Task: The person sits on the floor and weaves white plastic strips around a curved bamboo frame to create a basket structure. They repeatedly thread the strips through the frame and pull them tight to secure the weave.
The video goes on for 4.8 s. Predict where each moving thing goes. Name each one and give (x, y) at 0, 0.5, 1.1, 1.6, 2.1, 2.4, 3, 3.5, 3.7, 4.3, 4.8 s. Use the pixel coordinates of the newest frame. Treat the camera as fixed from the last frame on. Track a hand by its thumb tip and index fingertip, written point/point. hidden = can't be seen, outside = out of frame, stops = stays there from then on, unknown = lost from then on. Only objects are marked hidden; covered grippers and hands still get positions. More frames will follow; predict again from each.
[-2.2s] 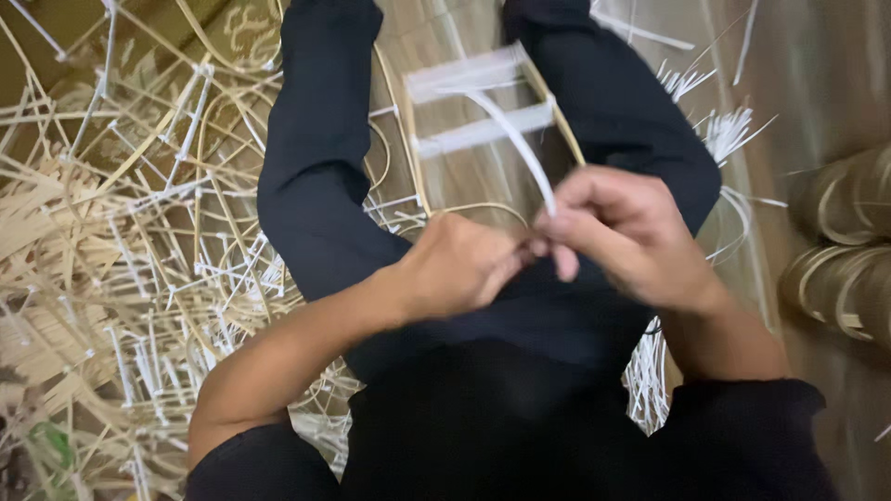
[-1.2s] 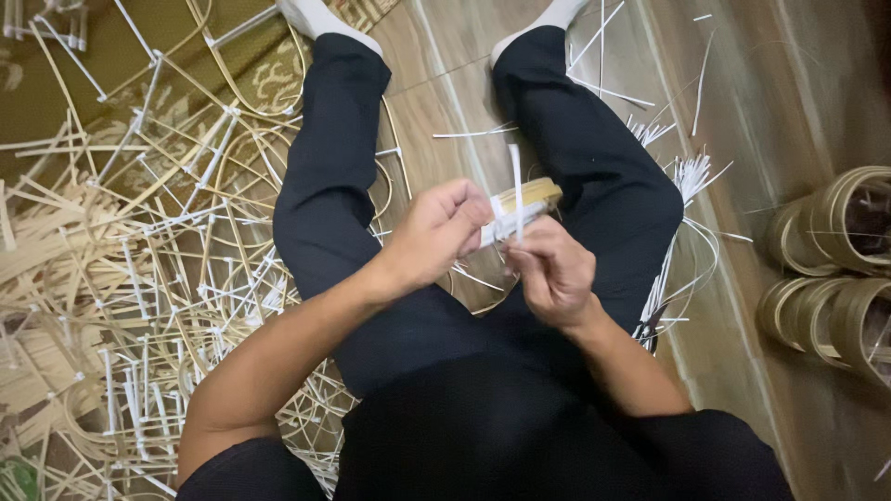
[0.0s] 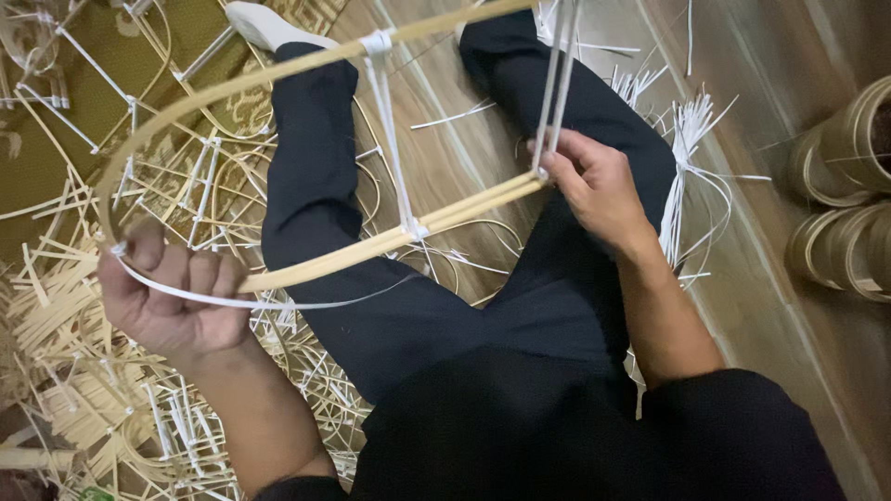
curved bamboo frame with white crossbars: (348, 153) (371, 161) (375, 172) (428, 214) (429, 218) (432, 221) (418, 227) (394, 213) (405, 182) (463, 191) (454, 203)
white plastic weaving strip: (244, 302) (241, 283) (266, 311) (336, 350) (330, 348) (335, 348) (320, 352) (291, 335) (369, 301) (478, 265) (487, 286)
left hand: (99, 252)/(144, 275) (130, 244)/(170, 268) (144, 273)/(184, 290) (223, 312)/(259, 326) (232, 309)/(264, 322) (235, 310)/(267, 323) (219, 316)/(248, 327) (213, 311)/(242, 320) (303, 268)/(308, 273) (448, 201)/(451, 218) (460, 231)/(457, 252)
right hand: (545, 157)/(537, 140) (548, 166)/(540, 153) (539, 169)/(576, 103) (451, 171)/(451, 155) (453, 173)/(451, 163) (457, 173)/(451, 167) (440, 190)/(431, 176) (436, 192)/(442, 151) (427, 240)/(421, 198) (464, 222)/(455, 235) (485, 253)/(476, 264)

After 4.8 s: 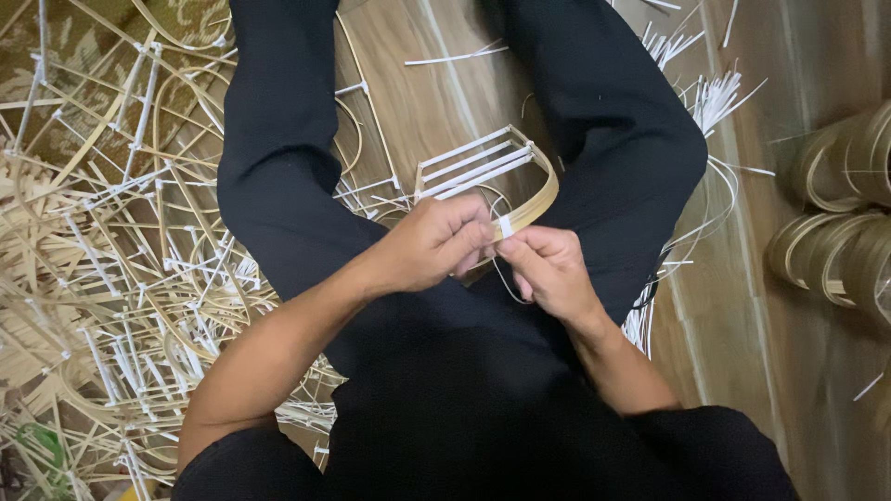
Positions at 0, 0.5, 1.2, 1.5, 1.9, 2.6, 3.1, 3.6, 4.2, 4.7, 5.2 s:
curved bamboo frame with white crossbars: (487, 188) (497, 192) (504, 220) (469, 149) (454, 125) (486, 132) (439, 117) (509, 167) (521, 227) (484, 202) (506, 179)
white plastic weaving strip: (504, 278) (497, 266) (480, 209) (493, 199) (569, 156) (533, 163) (485, 351) (498, 313) (480, 170) (492, 201) (547, 133)
left hand: (491, 224)/(481, 246) (475, 231)/(474, 250) (495, 269)/(485, 293) (531, 286)/(524, 274) (527, 257)/(523, 244) (507, 227)/(498, 228) (391, 93)/(393, 121) (487, 206)/(483, 220) (499, 242)/(506, 260) (519, 247)/(514, 269) (483, 191)/(482, 214)
right hand: (507, 242)/(493, 251) (492, 233)/(483, 235) (463, 250)/(462, 208) (551, 278)/(559, 241) (587, 250)/(576, 257) (544, 253)/(540, 255) (512, 327)/(505, 299) (503, 233)/(491, 238) (468, 116)/(464, 111) (510, 236)/(503, 196) (519, 253)/(515, 259)

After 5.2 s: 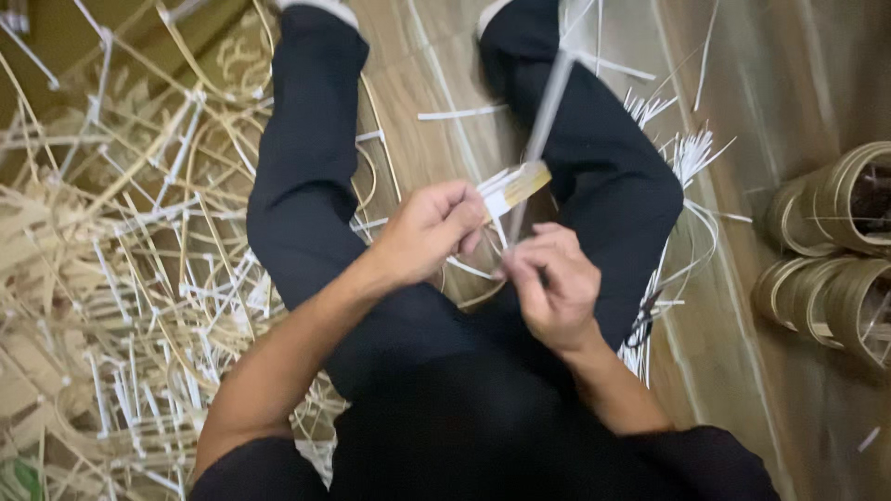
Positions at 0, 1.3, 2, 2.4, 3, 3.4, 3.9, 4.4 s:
curved bamboo frame with white crossbars: (501, 195) (489, 180) (496, 183) (477, 188) (499, 181) stops
white plastic weaving strip: (536, 153) (505, 346) (462, 166) (467, 159) (415, 116) (580, 131) (651, 247) (586, 240)
left hand: (481, 205)/(480, 226) (486, 209)/(485, 221) (482, 206)/(485, 218) (483, 206)/(489, 220) (474, 200)/(479, 212) (481, 203)/(489, 178) (497, 206)/(491, 174) (497, 197)/(489, 173)
right hand: (512, 257)/(509, 261) (489, 211)/(486, 214) (486, 223)/(482, 206) (473, 178)/(473, 158) (523, 217)/(518, 206) (500, 211)/(496, 207) (521, 225)/(510, 221) (497, 217)/(494, 216)

